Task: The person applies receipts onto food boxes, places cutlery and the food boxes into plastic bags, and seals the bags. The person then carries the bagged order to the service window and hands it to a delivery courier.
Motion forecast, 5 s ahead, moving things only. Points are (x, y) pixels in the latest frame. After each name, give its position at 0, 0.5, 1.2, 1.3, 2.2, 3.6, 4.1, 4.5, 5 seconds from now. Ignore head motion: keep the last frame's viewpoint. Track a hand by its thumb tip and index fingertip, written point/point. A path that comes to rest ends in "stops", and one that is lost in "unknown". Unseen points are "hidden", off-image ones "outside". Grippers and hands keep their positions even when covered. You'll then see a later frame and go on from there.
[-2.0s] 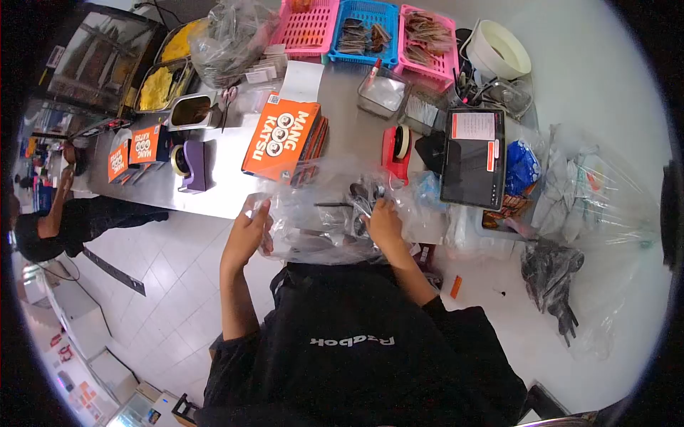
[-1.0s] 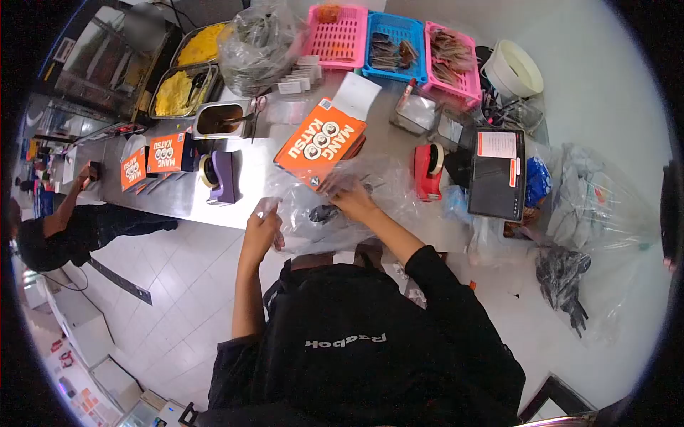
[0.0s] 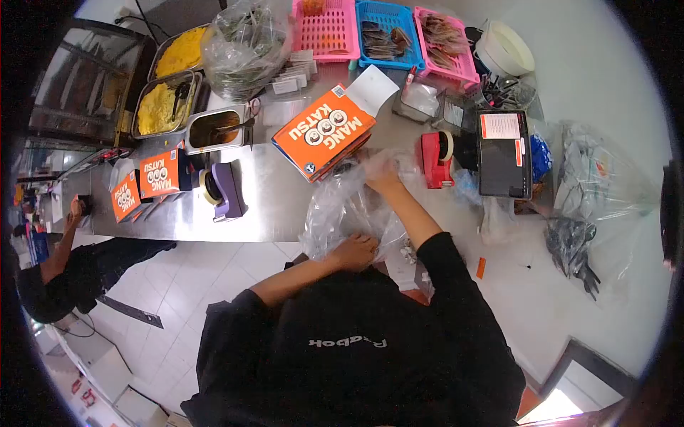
clear plastic carrier bag: (353, 211) (366, 210) (369, 197) (376, 192) (392, 200) (392, 200) (392, 200) (356, 202) (360, 222)
bundle of black plastic cutlery: (358, 169) (390, 166) (385, 172) (359, 165) stops
stack of orange food boxes with receipt: (324, 131) (324, 131) (324, 131) (324, 131) (324, 132) (329, 134) (410, 211) (406, 208) (414, 204)
white paper receipt: (371, 90) (371, 90) (371, 90) (371, 90) (379, 80) (344, 132) (417, 208) (418, 198) (425, 189)
left hand: (369, 257)/(377, 248) (393, 243)/(393, 224) (373, 218)/(376, 190) (383, 223)/(387, 203) (321, 112)/(323, 108) (307, 136)/(311, 130) (394, 214)/(370, 197) (369, 250)/(363, 227) (381, 266)/(376, 260)
right hand: (365, 167)/(367, 157) (372, 180)/(366, 167) (402, 196)/(401, 178) (383, 188)/(387, 166) (365, 96)/(372, 89) (372, 131)/(336, 123) (431, 205)/(412, 201) (394, 253)/(400, 236) (396, 237)/(402, 222)

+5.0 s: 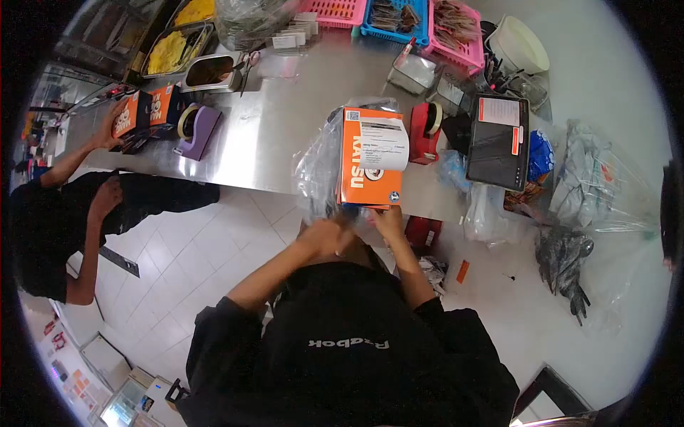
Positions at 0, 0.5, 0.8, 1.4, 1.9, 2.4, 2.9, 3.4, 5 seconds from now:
clear plastic carrier bag: (324, 171) (324, 167) (321, 171) (319, 149) (318, 147) (324, 151) (330, 142) (315, 138) (315, 138)
stack of orange food boxes: (126, 115) (126, 115) (126, 115) (126, 115) (126, 115) (126, 115) (126, 115) (126, 115) (89, 151)
left hand: (344, 231)/(341, 224) (334, 192)/(341, 168) (341, 197)/(341, 166) (319, 192)/(337, 168) (313, 179)/(329, 157) (293, 193)/(329, 169) (307, 184)/(333, 156) (185, 106)/(186, 94) (89, 157)/(100, 147)
right hand: (368, 205)/(377, 191) (399, 214)/(404, 203) (388, 210)/(402, 194) (316, 181)/(324, 161) (334, 187)/(347, 171) (338, 206)/(352, 178) (347, 154)/(360, 137) (244, 118)/(247, 109) (99, 139)/(101, 120)

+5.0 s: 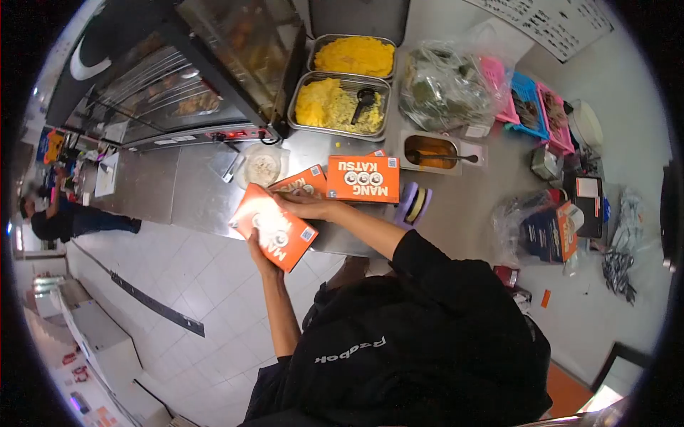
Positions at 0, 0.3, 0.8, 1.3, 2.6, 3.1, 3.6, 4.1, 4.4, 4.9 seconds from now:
clear plastic carrier bag: (513, 227) (513, 227) (513, 227) (513, 227) (526, 256) (542, 258) (524, 261) (520, 252) (546, 257) (507, 247)
stack of orange food boxes with receipt: (558, 232) (558, 232) (558, 232) (558, 232) (558, 232) (558, 232) (545, 231) (539, 220) (555, 219) (555, 219)
stack of orange food boxes: (274, 226) (348, 260) (535, 285) (554, 243) (569, 227) stops
left hand: (252, 231)/(263, 216) (308, 259)/(319, 244) (501, 289)/(494, 250) (530, 236)/(522, 235) (518, 245)/(518, 240) (547, 270)/(542, 265) (522, 270)/(517, 257) (510, 264)/(506, 258) (539, 266)/(535, 259) (529, 273)/(529, 265)
right hand: (278, 207)/(274, 177) (365, 252)/(361, 209) (511, 303)/(515, 278) (552, 259)/(539, 250) (558, 261)/(558, 256) (571, 258)/(569, 255) (548, 248)/(546, 244) (544, 249)/(542, 244) (562, 254)/(565, 248) (530, 255)/(535, 249)

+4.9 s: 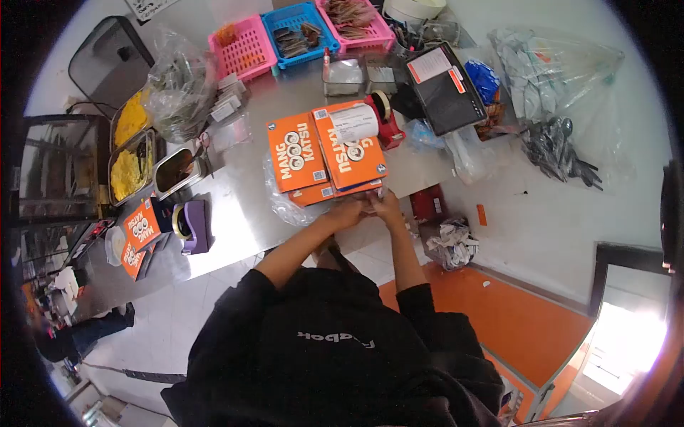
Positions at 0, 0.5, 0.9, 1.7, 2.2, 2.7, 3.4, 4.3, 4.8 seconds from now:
clear plastic carrier bag: (315, 205) (345, 201) (333, 198) (267, 178) (218, 191) (218, 191) (243, 177) (193, 185) (193, 185)
stack of orange food boxes: (296, 153) (296, 153) (296, 153) (284, 156) (217, 183) stops
orange Mang Katsu food box: (141, 225) (141, 225) (141, 225) (141, 225) (141, 225) (134, 231) (314, 148) (325, 142) (348, 139)
left hand: (368, 220)/(369, 209) (382, 207)/(370, 187) (325, 228)/(303, 205) (259, 135)/(259, 138) (159, 203)/(151, 193) (115, 256)/(108, 250) (234, 195)/(239, 184) (203, 181)/(203, 158) (146, 266)/(122, 243)
right hand: (372, 193)/(378, 182) (398, 191)/(400, 184) (401, 169)/(405, 157) (264, 143)/(269, 122) (180, 177)/(174, 156) (146, 248)/(122, 224) (259, 183)/(285, 130) (214, 154)/(223, 133) (156, 227)/(132, 226)

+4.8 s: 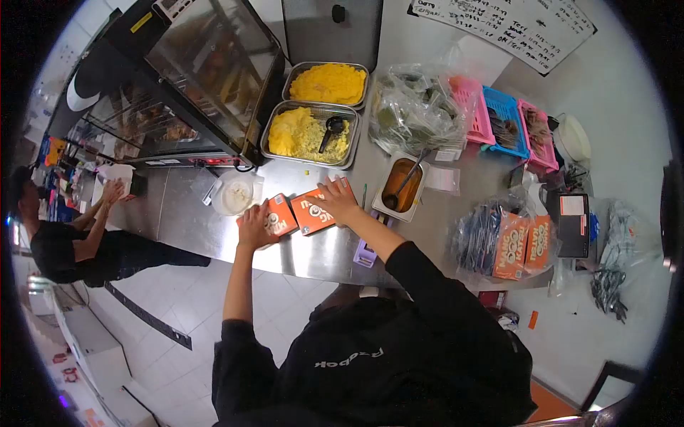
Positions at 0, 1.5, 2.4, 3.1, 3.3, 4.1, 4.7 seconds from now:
clear plastic carrier bag: (476, 240) (476, 240) (476, 240) (476, 240) (476, 240) (534, 276) (518, 268)
white paper receipt: (533, 195) (533, 195) (545, 229) (536, 235) (534, 238) hidden hidden
orange Mang Katsu food box: (275, 218) (528, 230) (517, 233) stops
orange Mang Katsu food box: (321, 208) (588, 286) (599, 264) (594, 238) (573, 223) (552, 238) (552, 238)
left hand: (279, 241)/(263, 201) (539, 243)/(537, 200) (544, 254)/(551, 243) (545, 270)/(550, 256) (546, 276)/(552, 264) (550, 297)/(555, 286) (519, 235)/(508, 245)
right hand: (336, 215)/(305, 197) (584, 291)/(605, 273) (595, 273)/(614, 252) (591, 245)/(607, 222) (570, 227)/(584, 205) (560, 258)/(559, 251) (570, 273)/(571, 269)

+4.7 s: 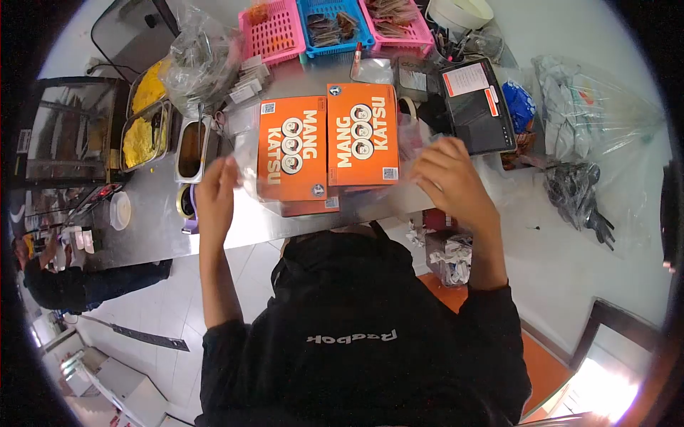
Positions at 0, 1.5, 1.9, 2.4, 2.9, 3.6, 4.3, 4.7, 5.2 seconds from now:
clear plastic carrier bag: (337, 192) (333, 172) (315, 153) (307, 142) (329, 168) (336, 181) (326, 151) (322, 190) (321, 179)
orange Mang Katsu food box: (293, 148) (293, 148) (277, 151) (277, 158) (296, 191) (298, 199) (292, 191) stops
orange Mang Katsu food box: (362, 135) (362, 135) (358, 136) (346, 137) (364, 185) (369, 193) (364, 181) stops
left hand: (231, 161)/(235, 176) (226, 73)/(236, 57) (133, 111)/(151, 88) (169, 127)/(192, 105) (251, 132)/(277, 126) (256, 130)/(278, 129) (281, 198)/(264, 176) (297, 227)/(289, 195) (390, 254)/(374, 207)
right hand: (418, 182)/(416, 175) (422, 65)/(418, 62) (473, 77)/(456, 63) (442, 63)/(432, 73) (343, 94)/(335, 114) (357, 107)/(348, 125) (409, 158)/(409, 147) (385, 206)/(381, 190) (324, 222)/(310, 163)

